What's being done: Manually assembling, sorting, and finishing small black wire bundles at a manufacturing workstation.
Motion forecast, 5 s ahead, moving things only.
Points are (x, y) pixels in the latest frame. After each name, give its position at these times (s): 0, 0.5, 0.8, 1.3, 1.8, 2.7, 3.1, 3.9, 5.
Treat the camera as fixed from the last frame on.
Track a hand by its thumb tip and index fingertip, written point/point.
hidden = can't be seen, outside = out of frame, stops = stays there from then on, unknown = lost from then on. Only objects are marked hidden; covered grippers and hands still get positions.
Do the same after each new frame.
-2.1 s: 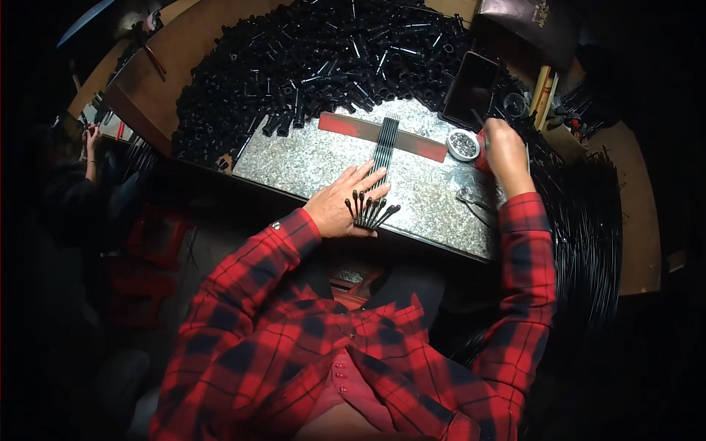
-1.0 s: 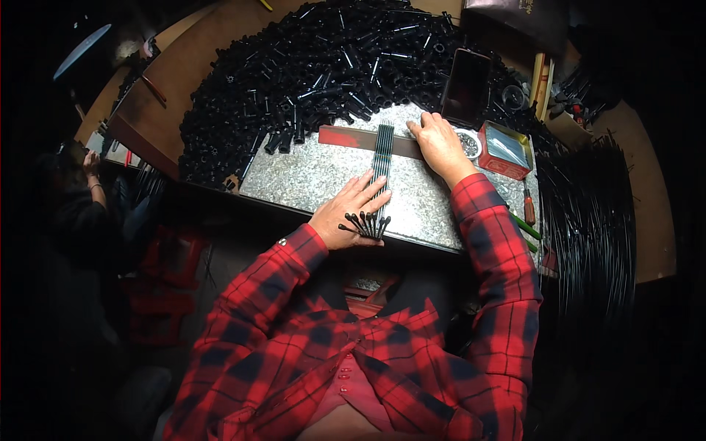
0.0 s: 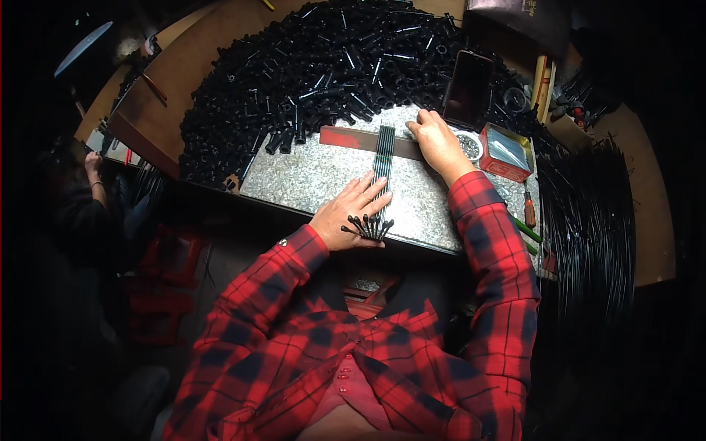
bundle of black umbrella ribs: (379, 190) (381, 193) (382, 195) (378, 197) (377, 195) (368, 204) (369, 205) (379, 198) (381, 192)
thin silver wire: hidden hidden hidden hidden (488, 158) hidden hidden (397, 110) (398, 115)
right hand: (418, 133)/(414, 129) (442, 124)/(425, 110) (517, 146)/(515, 139) (518, 142)/(523, 140) (489, 171)/(493, 168) (423, 228)/(427, 222) (427, 226)/(430, 221) (404, 113)/(399, 112) (397, 116)/(386, 116)

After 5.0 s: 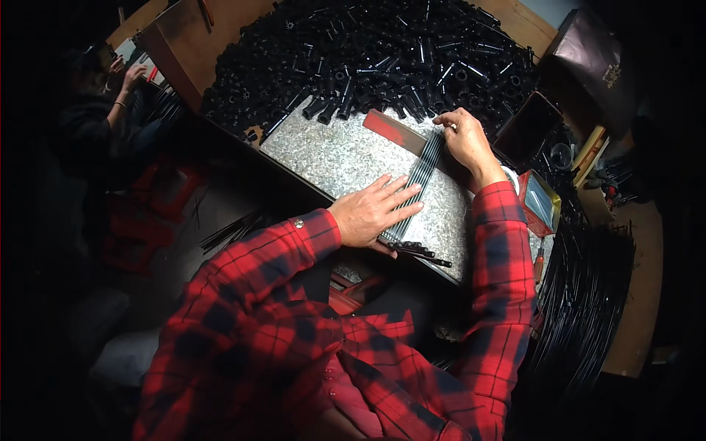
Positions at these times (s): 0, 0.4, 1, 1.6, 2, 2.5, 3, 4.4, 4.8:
bundle of black umbrella ribs: (409, 198) (410, 196) (408, 198) (406, 195) (406, 196) (406, 196) hidden (415, 214) (410, 231)
thin silver wire: (450, 126) (452, 141) (455, 142) (450, 142) (458, 145) (457, 144) (456, 144) (486, 219) (481, 240)
right hand: (449, 127)/(437, 122) (467, 137)/(459, 132) (468, 146)/(463, 138) (464, 142)/(460, 139) (472, 147)/(468, 146) (471, 150)/(467, 146) (471, 151)/(464, 147) (499, 256)/(493, 229) (500, 278)/(493, 251)

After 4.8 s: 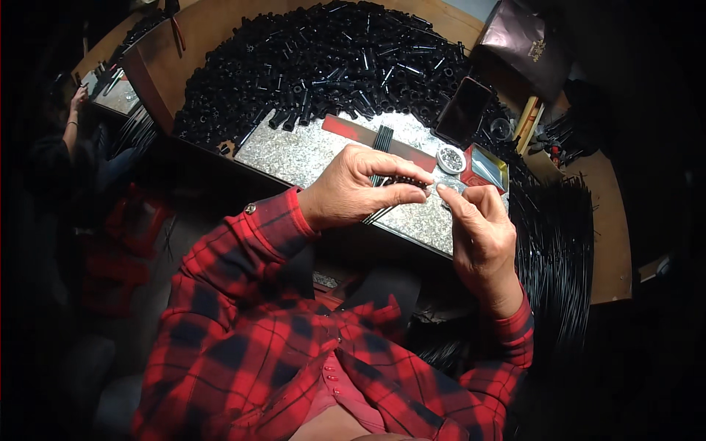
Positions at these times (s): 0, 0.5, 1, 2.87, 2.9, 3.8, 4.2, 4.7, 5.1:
bundle of black umbrella ribs: (377, 185) (379, 183) (376, 186) (371, 180) (370, 179) (358, 197) (333, 215) (431, 198) (366, 238)
thin silver wire: (435, 185) (433, 190) (440, 201) (369, 199) (369, 196) hidden hidden hidden hidden
left hand: (416, 204)/(430, 184) (412, 199)/(422, 189) (404, 211)/(414, 202) (390, 243)/(400, 209) (386, 243)/(397, 207) (367, 160)/(371, 158) (318, 193)/(331, 199) (363, 260)/(371, 262) (340, 175)/(344, 147)
right hand: (460, 216)/(445, 187) (462, 218)/(448, 191) (460, 221)/(452, 194) (401, 211)/(394, 187) (399, 209)/(391, 186) (545, 144)/(536, 118) (367, 221)/(340, 215) (412, 190)/(403, 204) (337, 253)/(348, 254)

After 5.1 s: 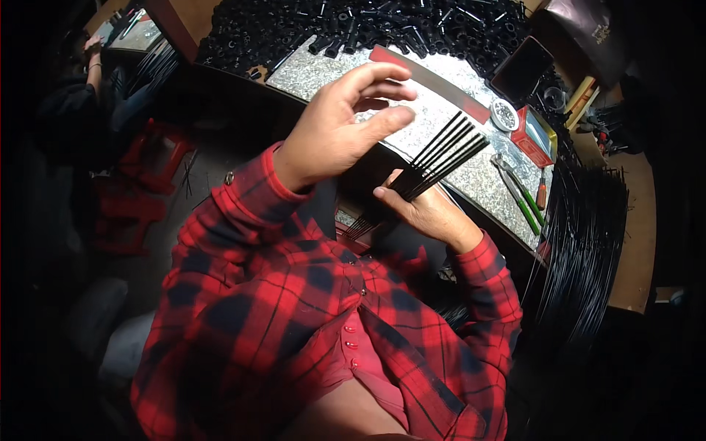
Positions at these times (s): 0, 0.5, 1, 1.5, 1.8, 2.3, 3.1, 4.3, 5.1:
bundle of black umbrella ribs: (413, 183) (410, 196) (417, 167) (392, 199) (394, 199) (394, 201) (390, 200) hidden (386, 199)
small black plastic notched hub: hidden hidden hidden hidden (320, 43) (397, 86) (395, 123) stops
left hand: (402, 106)/(408, 76) (477, 156)/(493, 114) (473, 239)/(494, 170) (308, 42)/(322, 33) (308, 44)/(318, 38) (397, 88)/(403, 81) (389, 118)/(403, 105) stops
right hand: (379, 195)/(389, 197) (374, 211)/(369, 182) (399, 187)/(389, 177) (399, 171)/(394, 178) (402, 170)/(395, 175) (401, 173)/(396, 182) (401, 171)/(392, 176) unknown

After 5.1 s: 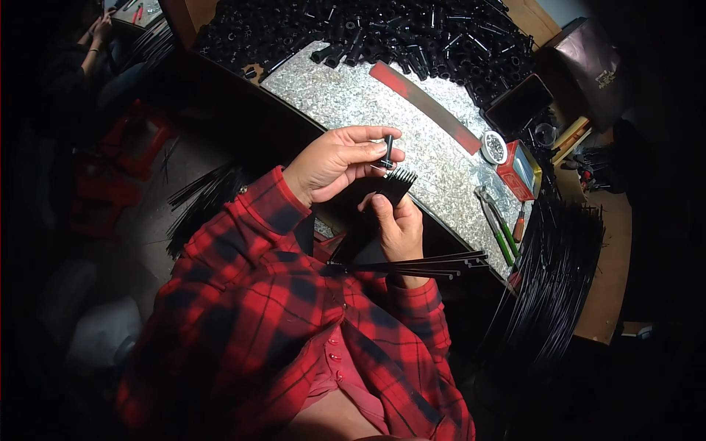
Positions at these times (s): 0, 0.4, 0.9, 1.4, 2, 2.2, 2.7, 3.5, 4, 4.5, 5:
small black plastic notched hub: (387, 153) (386, 157) (390, 158) (389, 163) (364, 142) (365, 144) (390, 167) (396, 166) (399, 170) (406, 169) (403, 165)
left hand: (381, 147)/(399, 134) (384, 151)/(398, 138) (386, 155)/(401, 145) (370, 166)/(386, 160) (353, 160)/(363, 142) (354, 158)/(364, 144) (383, 184)/(394, 167) (381, 169)/(398, 175) (382, 174)/(403, 180) (388, 170)/(411, 179) (389, 167)/(413, 172)

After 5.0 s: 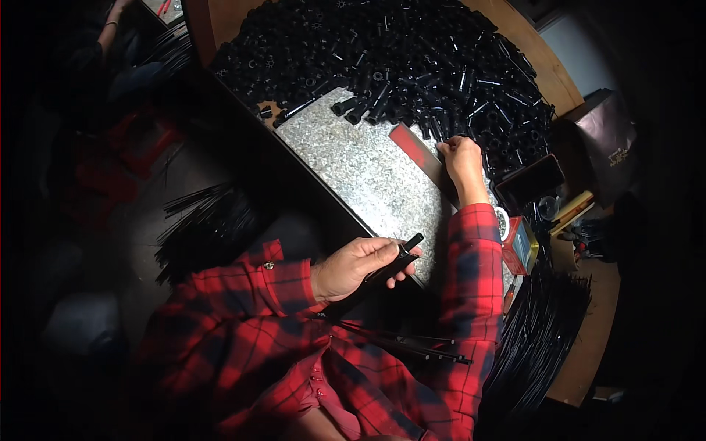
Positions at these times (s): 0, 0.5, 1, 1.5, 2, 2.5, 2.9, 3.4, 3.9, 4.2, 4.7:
bundle of black umbrella ribs: (366, 287) (366, 303) (367, 314) (365, 314) (367, 311) (366, 308) (368, 311) (360, 302) (361, 305) stops
small black plastic notched hub: (409, 246) (417, 260) (415, 275) hidden hidden hidden hidden hidden hidden hidden hidden
black plastic runner sleeve: (443, 148) (453, 204) (449, 266) (435, 266) (434, 266) (432, 250) (431, 253) (414, 234) (408, 230) (408, 230) (411, 240)
left hand: (395, 248)/(417, 252) (404, 265)/(426, 265) (408, 273)/(426, 281) (409, 274)/(421, 292) (409, 272)/(422, 289) (400, 264)/(420, 271) (400, 269)/(419, 279) (386, 255)/(408, 256) (382, 250)/(402, 246) (389, 259)/(404, 249) (385, 267)/(404, 261)
right hand: (444, 145)/(449, 145) (473, 210)/(476, 199) (473, 267)/(481, 253) (441, 265)/(457, 250) (435, 268)/(450, 247) (414, 279)/(436, 252) (405, 286)/(419, 266) (386, 267)/(408, 251) (380, 275)/(375, 282) (385, 275)/(375, 283) (392, 281)/(379, 288)

